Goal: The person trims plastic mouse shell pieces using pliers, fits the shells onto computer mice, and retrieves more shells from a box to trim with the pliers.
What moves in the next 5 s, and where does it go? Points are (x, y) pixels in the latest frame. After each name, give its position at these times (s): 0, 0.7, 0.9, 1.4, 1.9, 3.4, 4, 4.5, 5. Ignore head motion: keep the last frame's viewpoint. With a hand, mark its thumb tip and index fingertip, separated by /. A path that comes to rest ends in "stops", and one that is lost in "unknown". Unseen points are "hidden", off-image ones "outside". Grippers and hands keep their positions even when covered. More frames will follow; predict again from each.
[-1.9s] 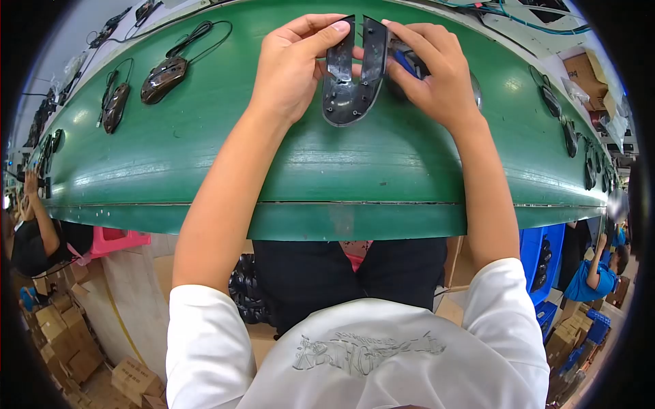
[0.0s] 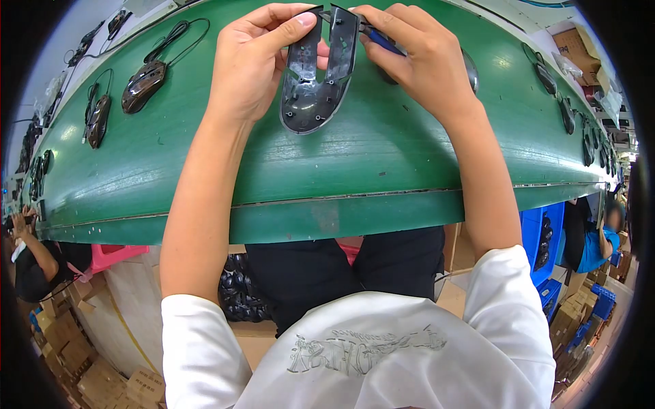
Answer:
blue-handled cutting pliers: (377, 37) (385, 34) (381, 48) (375, 43) (375, 37) (367, 44) (355, 41) (356, 41) (348, 39)
black mouse top shell: (318, 74) (327, 68) (323, 65) (338, 55) (335, 64) (319, 78) (286, 85) (288, 87) (277, 90)
left hand: (312, 17)/(317, 10) (291, 9)/(309, 4) (288, 25)/(301, 12) (299, 39)/(295, 14) (287, 37)/(283, 19) (279, 31)/(281, 9) (259, 28)/(270, 12) (263, 27)/(274, 14) (257, 29)/(270, 19)
right hand: (370, 39)/(361, 7) (372, 38)/outside (374, 38)/outside (383, 38)/outside (376, 35)/outside (351, 44)/(322, 9) (343, 35)/(325, 1) (341, 41)/(326, 10) (345, 39)/(328, 6)

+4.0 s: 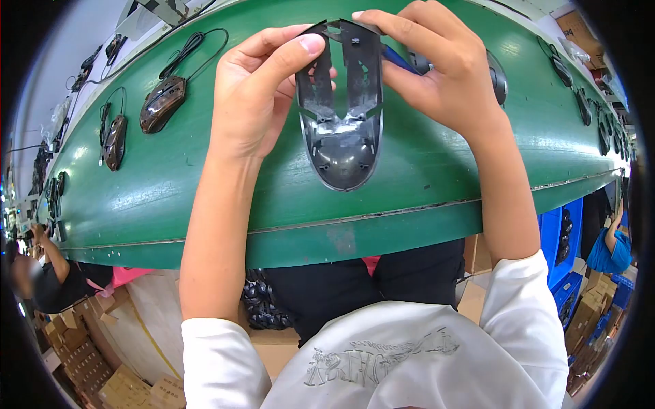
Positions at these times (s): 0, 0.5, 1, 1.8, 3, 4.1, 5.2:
blue-handled cutting pliers: (395, 58) (400, 59) (393, 57) (368, 51) (333, 62) (371, 71) (371, 71)
black mouse top shell: (341, 107) (342, 109) (330, 112) (301, 109) (261, 93) (268, 65) (246, 40)
black wired mouse: (163, 103) (163, 103) (163, 103) (163, 103) (163, 103) (178, 92) (248, 47)
left hand: (309, 47)/(316, 30) (314, 46)/(320, 31) (307, 48)/(315, 37) (274, 48)/(283, 37) (253, 50)/(268, 32) (175, 108)/(164, 100) (207, 36)/(243, 16)
right hand: (387, 54)/(370, 19) (388, 61)/(375, 30) (392, 59)/(375, 26) (367, 57)/(348, 24) (307, 77)/(307, 42) (263, 70)/(265, 54) (250, 75)/(242, 25)

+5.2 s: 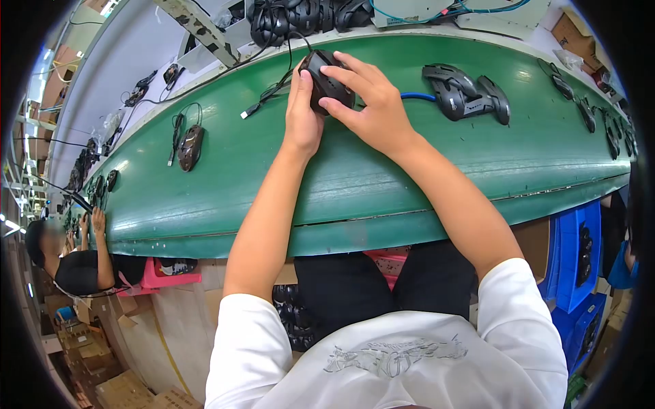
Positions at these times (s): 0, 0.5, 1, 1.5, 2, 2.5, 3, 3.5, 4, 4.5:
black mouse top shell: (330, 80) (328, 82) (325, 84) (321, 83) (308, 82) (300, 83) (318, 104) (298, 99) (278, 101) (273, 107)
black wired mouse: (323, 84) (325, 86) (322, 88) (317, 87) (306, 86) (298, 88) (317, 107) (297, 103) (280, 104) (276, 111)
left hand: (299, 72)/(319, 61) (305, 73)/(326, 65) (304, 75)/(320, 62) (297, 78)/(320, 66) (286, 82)/(318, 70) (282, 81)/(309, 71) (305, 88)/(327, 87) (274, 77)/(313, 82) (237, 87)/(278, 96) (243, 91)/(278, 94)
right hand: (330, 102)/(328, 70) (329, 101)/(325, 70) (326, 103)/(322, 71) (322, 103)/(316, 72) (311, 106)/(303, 79) (303, 112)/(296, 82) (328, 85)/(316, 84) (304, 128)/(304, 89) (292, 143)/(287, 99) (287, 140)/(284, 96)

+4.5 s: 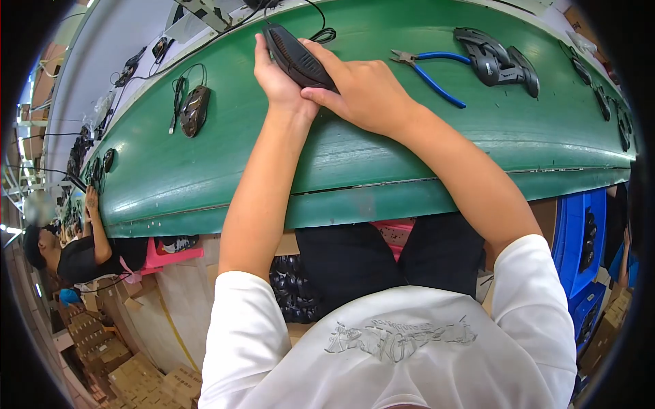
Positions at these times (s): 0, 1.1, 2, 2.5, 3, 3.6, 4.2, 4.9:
black mouse top shell: (295, 57) (330, 50) (349, 63) (336, 74) (293, 90) stops
black wired mouse: (299, 61) (330, 54) (349, 65) (334, 76) (293, 90) stops
black wired mouse: (194, 110) (194, 110) (194, 110) (194, 110) (181, 120) (222, 67) (248, 54) (270, 52)
black mouse top shell: (525, 72) (525, 72) (525, 72) (525, 72) (521, 59) outside (298, 30) (281, 49)
left hand: (258, 41)/(300, 43) (331, 36)/(332, 47) (305, 39)/(318, 58) (304, 40)/(316, 59) (219, 67)/(199, 74) (226, 47)/(224, 47) (254, 36)/(262, 29) (242, 35)/(277, 15)
right hand: (314, 92)/(312, 42) (354, 24)/(336, 36) (349, 27)/(344, 47) (439, 6)/(445, 11) (524, 72)/(532, 60) (416, 6)/outside (315, 45)/(300, 9) (286, 77)/(266, 37)

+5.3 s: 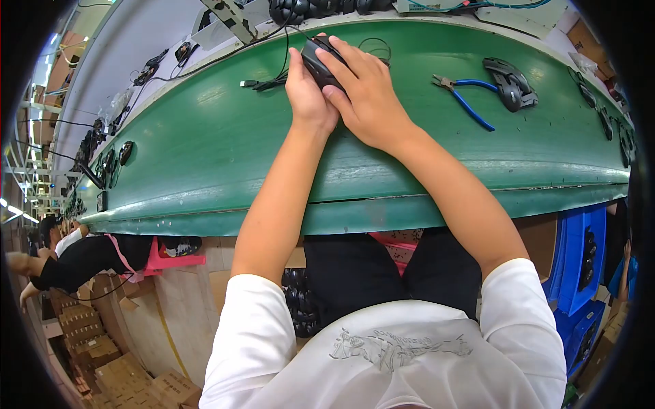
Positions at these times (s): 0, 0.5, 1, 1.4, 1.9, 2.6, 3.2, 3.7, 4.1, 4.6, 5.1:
black wired mouse: (322, 65) (338, 72) (357, 84) (341, 74) (323, 78) (349, 89) (338, 80) (312, 80) (326, 76) (322, 91) (320, 80)
black mouse top shell: (323, 61) (337, 70) (350, 82) (337, 72) (320, 73) (346, 85) (334, 75) (308, 75) (312, 74) (320, 90) (320, 78)
left hand: (291, 51)/(328, 39) (305, 48)/(336, 48) (328, 52)/(354, 55) (316, 44)/(348, 49) (276, 55)/(317, 57) (323, 53)/(341, 62) (304, 53)/(329, 66) (280, 58)/(308, 64) (288, 48)/(310, 60) (315, 63)/(298, 74) (331, 76)/(307, 66)
right hand: (333, 89)/(321, 54) (345, 69)/(341, 41) (362, 56)/(346, 56) (339, 83)/(344, 48) (325, 107)/(330, 61) (352, 69)/(353, 75) (343, 81)/(349, 83) (318, 107)/(339, 92) (324, 105)/(349, 91) (503, 72)/(518, 54) (483, 81)/(486, 59)

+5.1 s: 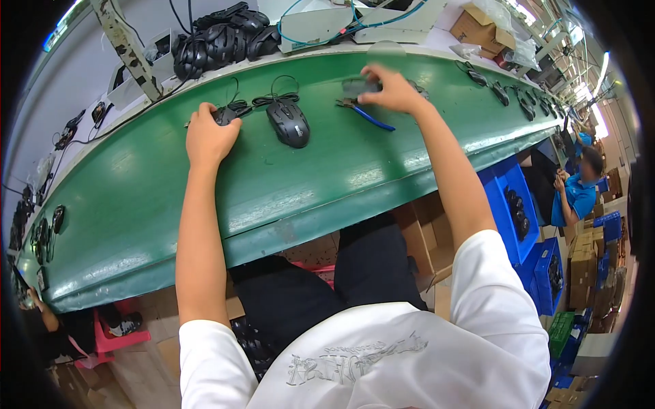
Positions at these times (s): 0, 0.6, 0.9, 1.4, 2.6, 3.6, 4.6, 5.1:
black wired mouse: (222, 123) (227, 134) (228, 135) (230, 136) (236, 136) (240, 136) (244, 133) (271, 130)
black mouse top shell: (222, 123) (227, 134) (228, 135) (230, 136) (236, 136) (240, 136) (244, 133) (271, 130)
bunch of black mouse shells: (381, 87) (405, 93) (401, 87) (406, 87) (416, 95) (422, 99) (428, 96) (381, 83)
left hand: (231, 119)/(210, 114) (233, 121)/(216, 118) (234, 122)/(218, 118) (238, 121)/(221, 117) (242, 120)/(226, 118) (245, 118)/(231, 116) (248, 125)/(232, 115) (255, 116)/(247, 101)
right hand: (367, 94)/(368, 74) (357, 90)/(367, 74) (397, 91)/(409, 77) (400, 80)/(414, 71) (423, 91)/(398, 83) (412, 76)/(404, 56) (430, 102)/(420, 81) (374, 81)/(357, 64)

